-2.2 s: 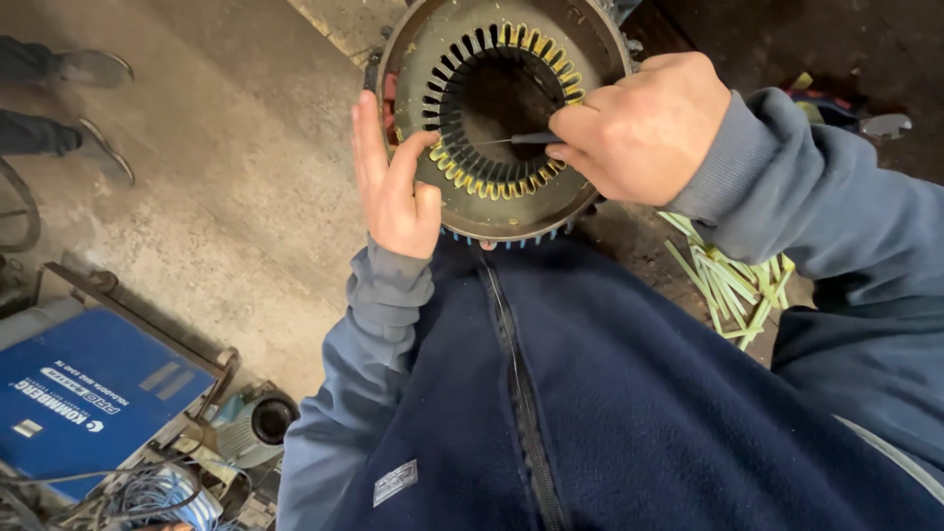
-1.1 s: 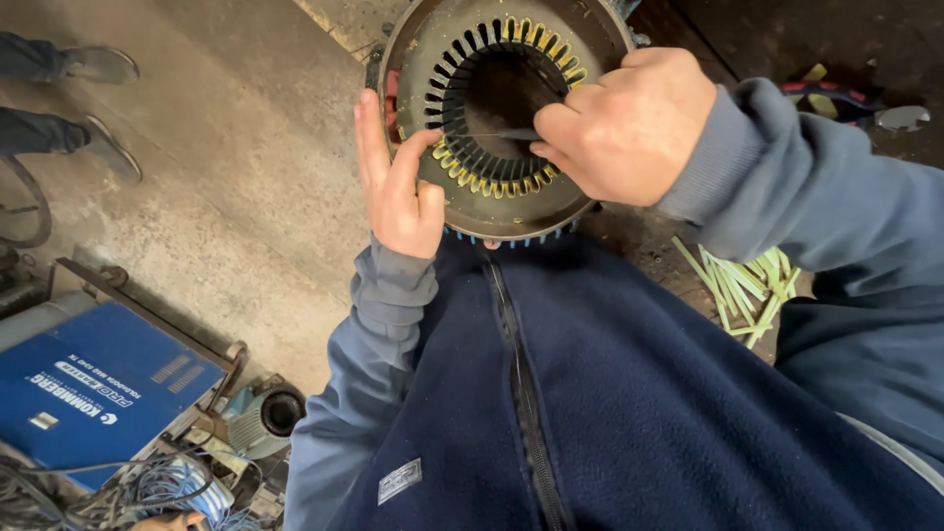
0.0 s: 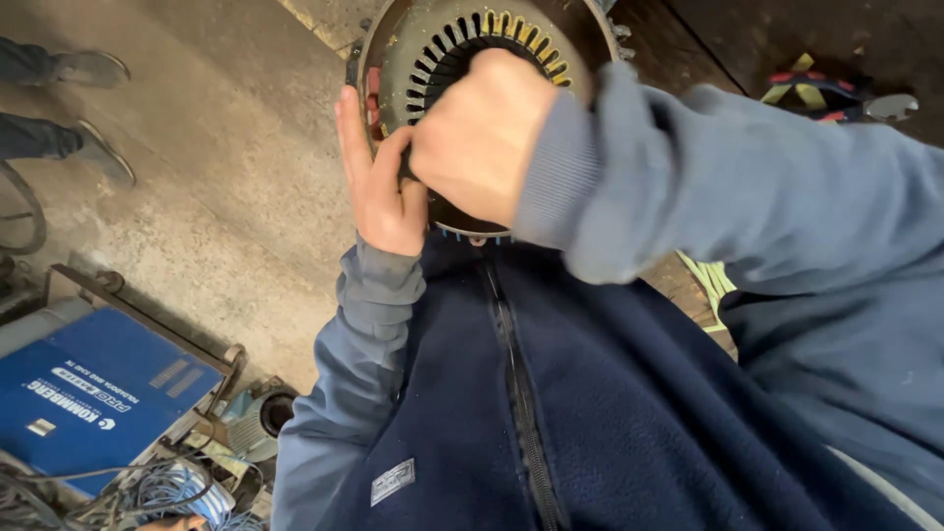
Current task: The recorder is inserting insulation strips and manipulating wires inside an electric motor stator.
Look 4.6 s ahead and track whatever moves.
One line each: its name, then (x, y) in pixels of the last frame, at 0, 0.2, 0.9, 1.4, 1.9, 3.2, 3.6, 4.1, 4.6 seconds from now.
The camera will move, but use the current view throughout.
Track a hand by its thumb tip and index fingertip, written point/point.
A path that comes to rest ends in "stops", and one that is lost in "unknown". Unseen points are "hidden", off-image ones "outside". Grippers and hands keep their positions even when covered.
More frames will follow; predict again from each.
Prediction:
thin knife with black handle: (487, 128) (486, 128) (481, 129) (492, 135) (481, 140) (469, 138) (460, 129) (426, 111) (412, 81)
left hand: (402, 178)/(409, 131) (403, 185)/(410, 137) (409, 178)/(392, 139) (509, 252)/(479, 177) (512, 245)/(479, 164) (507, 240)/(485, 177) (508, 240)/(487, 181) stops
right hand: (450, 162)/(467, 158) (454, 138)/(466, 133) (525, 152)/(549, 132) (548, 154)/(524, 122) (542, 163)/(511, 132) (530, 147)/(488, 126) (524, 124)/(473, 113) (458, 119)/(448, 94) (442, 70)/(425, 46)

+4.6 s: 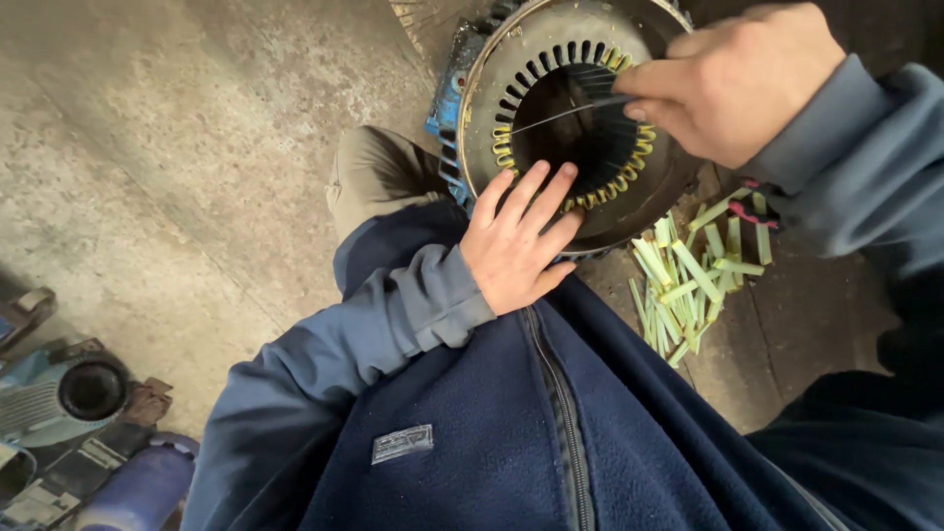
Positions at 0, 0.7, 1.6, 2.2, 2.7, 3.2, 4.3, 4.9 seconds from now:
thin knife with black handle: (597, 103) hidden hidden (642, 167) (741, 232) (850, 358) (559, 143) (557, 143)
yellow-green folded insulation strip: (503, 133) (503, 133) (501, 134) (500, 135) (506, 155) hidden hidden hidden
left hand: (566, 270)/(576, 215) (562, 273)/(576, 216) (592, 295)/(597, 266) (539, 274)/(557, 236) (533, 175)/(533, 152) (646, 363)/(730, 360) (553, 264)/(555, 170) (554, 267)/(561, 181)
right hand: (640, 112)/(632, 81) (573, 149)/(581, 130) (664, 128)/(670, 108) (679, 193)/(677, 165) (752, 259)/(763, 241) (844, 382)/(841, 368) (590, 156)/(579, 130) (584, 149)/(572, 125)

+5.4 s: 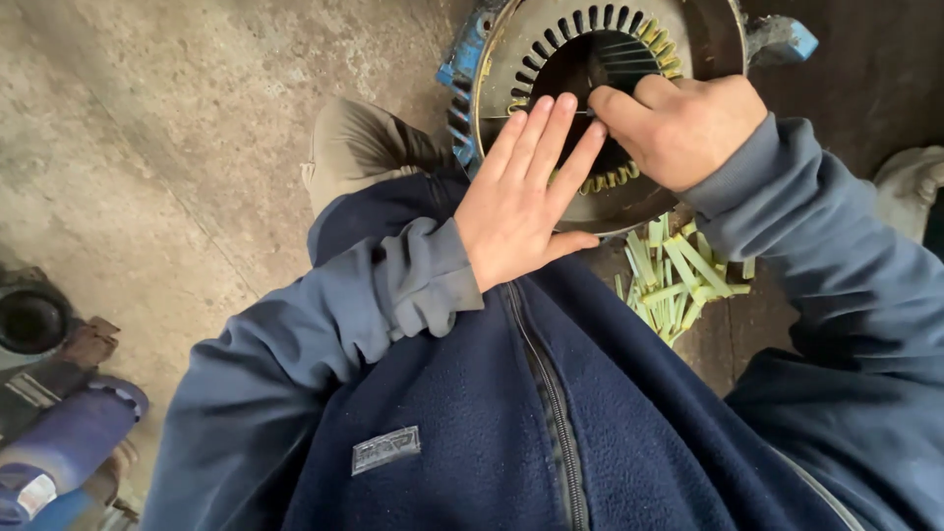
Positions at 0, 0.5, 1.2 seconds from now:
thin knife with black handle: (584, 114) (597, 121) (593, 131)
left hand: (595, 245)/(598, 127) (591, 254)/(602, 123) (586, 256)/(618, 155)
right hand: (618, 126)/(600, 92) (624, 132)/(607, 102) (632, 147)/(619, 108)

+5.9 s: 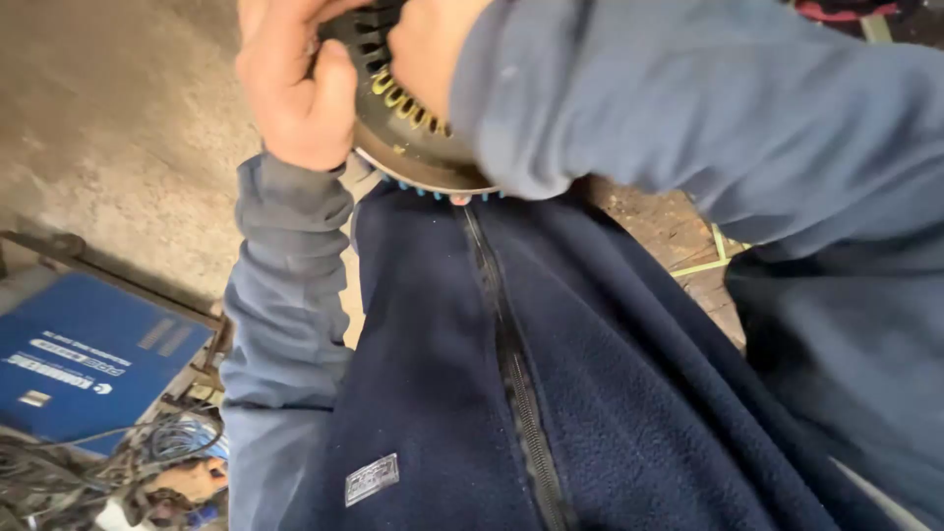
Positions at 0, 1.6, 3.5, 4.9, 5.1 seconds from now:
thin knife with black handle: hidden hidden (403, 55) (456, 31) (448, 37)
left hand: (336, 50)/outside (363, 110)/(371, 42) (349, 120)/(338, 35) (349, 120)/(318, 51) (343, 119)/(299, 50)
right hand: (443, 58)/(448, 47) (413, 48)/(437, 19) (447, 56)/(460, 26) (464, 33)/(488, 26) (435, 70)/(455, 57)

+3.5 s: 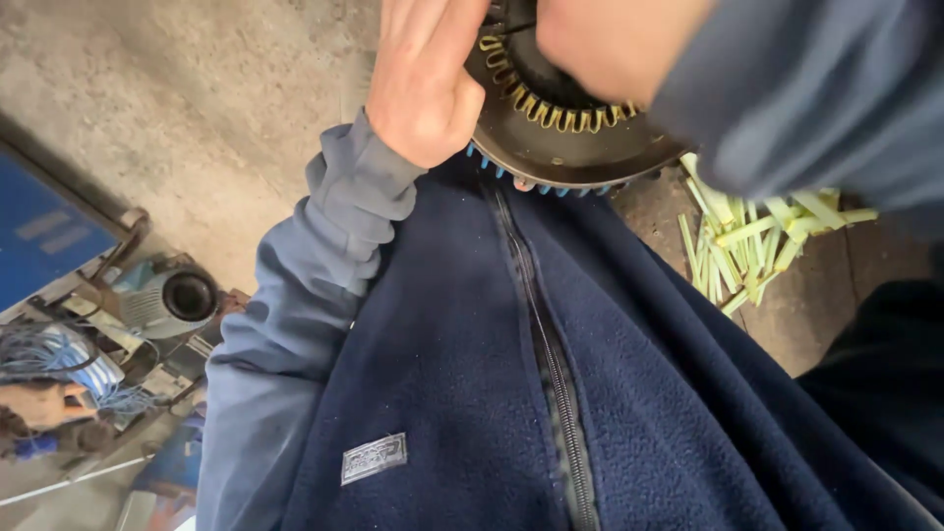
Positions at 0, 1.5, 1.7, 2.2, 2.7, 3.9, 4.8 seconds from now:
thin knife with black handle: (522, 28) (563, 22) (561, 26) (554, 39) (543, 58) (572, 50) (580, 54)
left hand: (448, 74)/outside (449, 75)/outside (446, 73)/outside (436, 74)/outside (423, 73)/outside (458, 123)/(467, 67) (441, 128)/(445, 77)
right hand: (568, 46)/(591, 21) (573, 27)/(596, 30) (561, 56)/(586, 52) (538, 43)/(567, 41) (608, 62)/(595, 12) (670, 83)/(604, 24) (658, 94)/(612, 35)

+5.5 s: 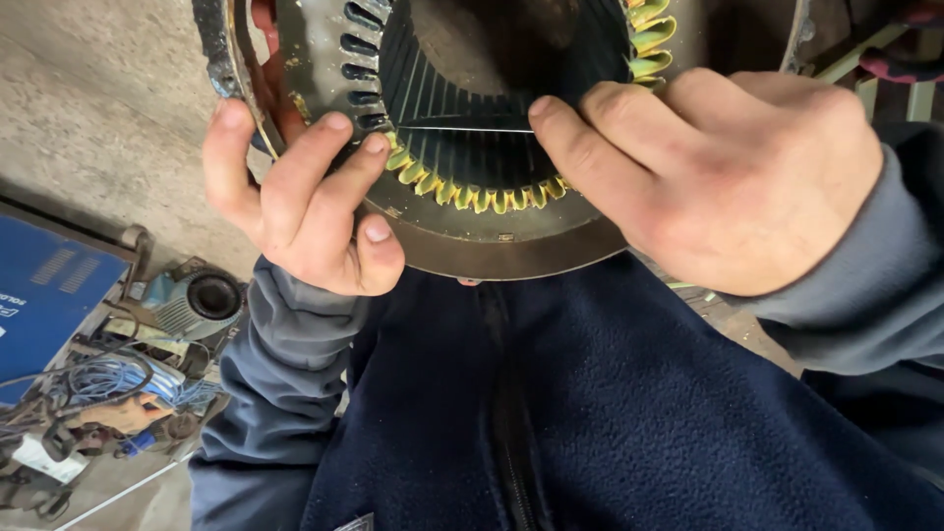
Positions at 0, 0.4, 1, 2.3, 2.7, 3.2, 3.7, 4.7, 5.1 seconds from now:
thin knife with black handle: (509, 127) (485, 128) (482, 133) hidden hidden (413, 168) (496, 169) (669, 272) (409, 124)
yellow-green folded insulation strip: (386, 143) (386, 143) (386, 143) (386, 143) (386, 143) (386, 143) (355, 158) hidden hidden
left hand: (382, 214)/(372, 139) (381, 215)/(372, 142) (374, 222)/(372, 150) (349, 235)/(349, 147) (338, 235)/(332, 142) (338, 221)/(286, 141) (346, 199)/(309, 170) (531, 351)/(555, 351) (362, 244)/(296, 193)
right hand: (617, 162)/(547, 98) (576, 161)/(526, 91) (556, 148)/(574, 132) (445, 107)/(465, 94) (424, 64)/(447, 55) (486, 183)/(500, 171) (547, 200)/(556, 180) (727, 285)/(737, 279) (427, 121)/(497, 103)

